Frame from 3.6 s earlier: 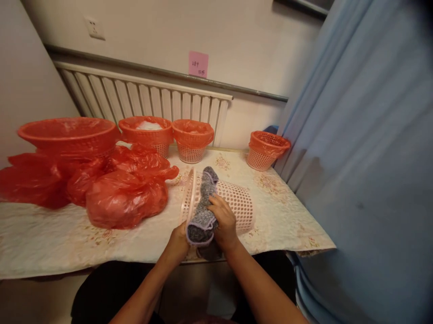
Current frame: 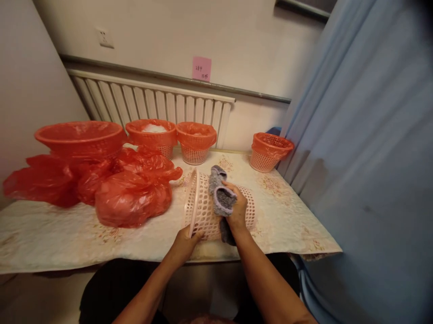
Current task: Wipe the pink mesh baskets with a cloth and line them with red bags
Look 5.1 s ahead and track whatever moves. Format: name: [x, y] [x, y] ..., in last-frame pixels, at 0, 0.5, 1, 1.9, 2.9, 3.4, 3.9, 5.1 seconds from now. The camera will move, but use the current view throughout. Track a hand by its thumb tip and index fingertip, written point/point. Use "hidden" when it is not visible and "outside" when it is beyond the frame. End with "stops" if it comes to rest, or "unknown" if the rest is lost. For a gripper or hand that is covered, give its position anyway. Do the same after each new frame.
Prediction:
gray cloth with purple trim: [222, 197] [188, 225] [204, 215] [206, 216] [188, 206] [179, 242] [200, 222] [232, 214]
left hand: [204, 230]/[206, 226] [194, 224]/[200, 214] [203, 220]/[204, 217] [202, 222]/[203, 220] unknown
right hand: [222, 194]/[222, 186] [189, 238]/[184, 229] [211, 217]/[207, 215] [213, 220]/[207, 218] [192, 210]/[186, 205] [186, 246]/[179, 241] [208, 220]/[203, 219] [235, 216]/[233, 212]

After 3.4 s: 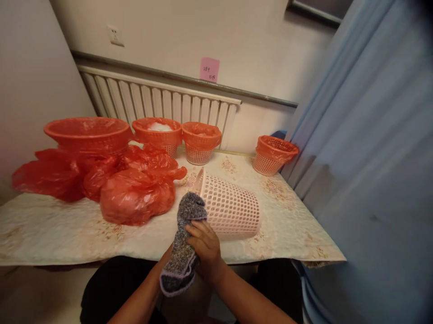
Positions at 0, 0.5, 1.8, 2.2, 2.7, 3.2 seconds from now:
gray cloth with purple trim: [185, 242] [206, 223] [237, 216] [253, 215] [211, 207] [195, 245]
left hand: [199, 234]/[203, 224] [210, 225]/[212, 221] [209, 231]/[211, 225] [206, 242]/[209, 235] [208, 242]/[208, 234] [206, 233]/[207, 234]
right hand: [191, 247]/[185, 241] [214, 222]/[209, 220] [240, 219]/[238, 214] [255, 216]/[255, 211] [213, 205]/[210, 201] [198, 248]/[194, 242]

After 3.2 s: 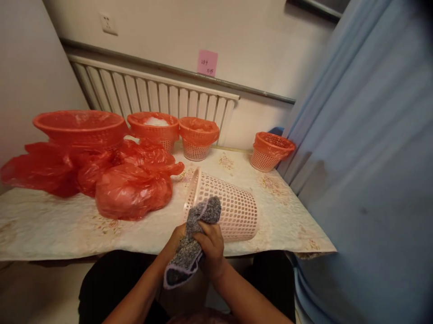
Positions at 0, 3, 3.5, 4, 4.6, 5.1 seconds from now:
gray cloth with purple trim: [192, 238] [208, 203] [246, 205] [207, 212] [243, 206] [232, 206]
left hand: [203, 227]/[204, 228] [206, 220]/[207, 216] [205, 226]/[206, 220] [206, 223]/[205, 220] [204, 227]/[203, 224] [204, 228]/[203, 225]
right hand: [195, 242]/[191, 236] [218, 207]/[211, 201] [248, 209]/[246, 201] [217, 217]/[210, 212] [247, 218]/[242, 200] [239, 216]/[231, 203]

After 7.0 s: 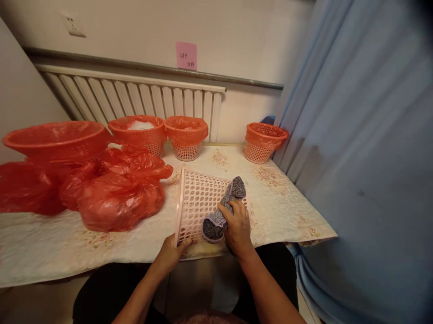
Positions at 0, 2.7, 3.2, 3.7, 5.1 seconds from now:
pink mesh basket: [212, 204] [206, 204] [202, 208] [206, 204] [207, 207]
gray cloth with purple trim: [223, 210] [198, 222] [233, 208] [195, 222] [197, 222]
left hand: [193, 237]/[195, 232] [192, 232]/[194, 227] [191, 239]/[195, 233] [183, 225]/[180, 224] [194, 234]/[195, 227]
right hand: [228, 215]/[219, 205] [202, 227]/[191, 220] [238, 217]/[233, 205] [193, 232]/[182, 220] [195, 233]/[187, 221]

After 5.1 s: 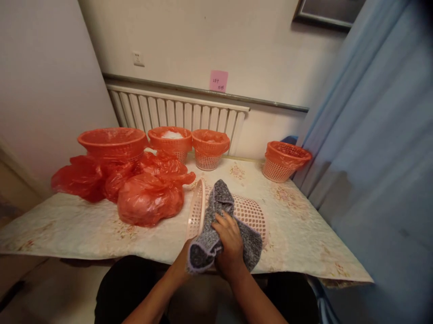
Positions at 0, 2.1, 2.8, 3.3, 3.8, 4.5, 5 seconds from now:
gray cloth with purple trim: [220, 228] [237, 212] [229, 212] [212, 231] [220, 218] [245, 221] [219, 226]
left hand: [215, 240]/[215, 233] [210, 230]/[210, 226] [215, 243]/[216, 239] unknown
right hand: [217, 238]/[211, 225] [237, 224]/[228, 214] [228, 213]/[220, 204] [206, 244]/[200, 236] [217, 226]/[209, 221] [245, 225]/[238, 215] [223, 232]/[214, 225]

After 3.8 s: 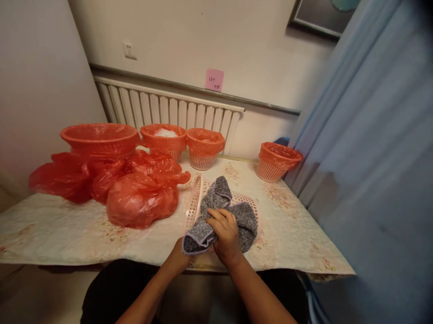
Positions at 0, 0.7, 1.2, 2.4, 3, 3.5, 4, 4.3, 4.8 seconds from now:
gray cloth with purple trim: [218, 218] [242, 221] [217, 226] [220, 226] [233, 216] [211, 218] [212, 243] [217, 262] [253, 224]
left hand: [205, 233]/[206, 227] [208, 240]/[209, 235] [207, 233]/[207, 230] [210, 237]/[210, 235] [206, 234]/[209, 237] [200, 232]/[204, 230] [201, 221]/[204, 230] [204, 220]/[207, 227] [207, 226]/[204, 234]
right hand: [215, 226]/[206, 221] [242, 225]/[236, 215] [220, 233]/[212, 225] [226, 229]/[219, 223] [237, 215]/[228, 201] [208, 230]/[201, 218] [198, 257]/[195, 257] [221, 263]/[215, 261] [251, 232]/[251, 221]

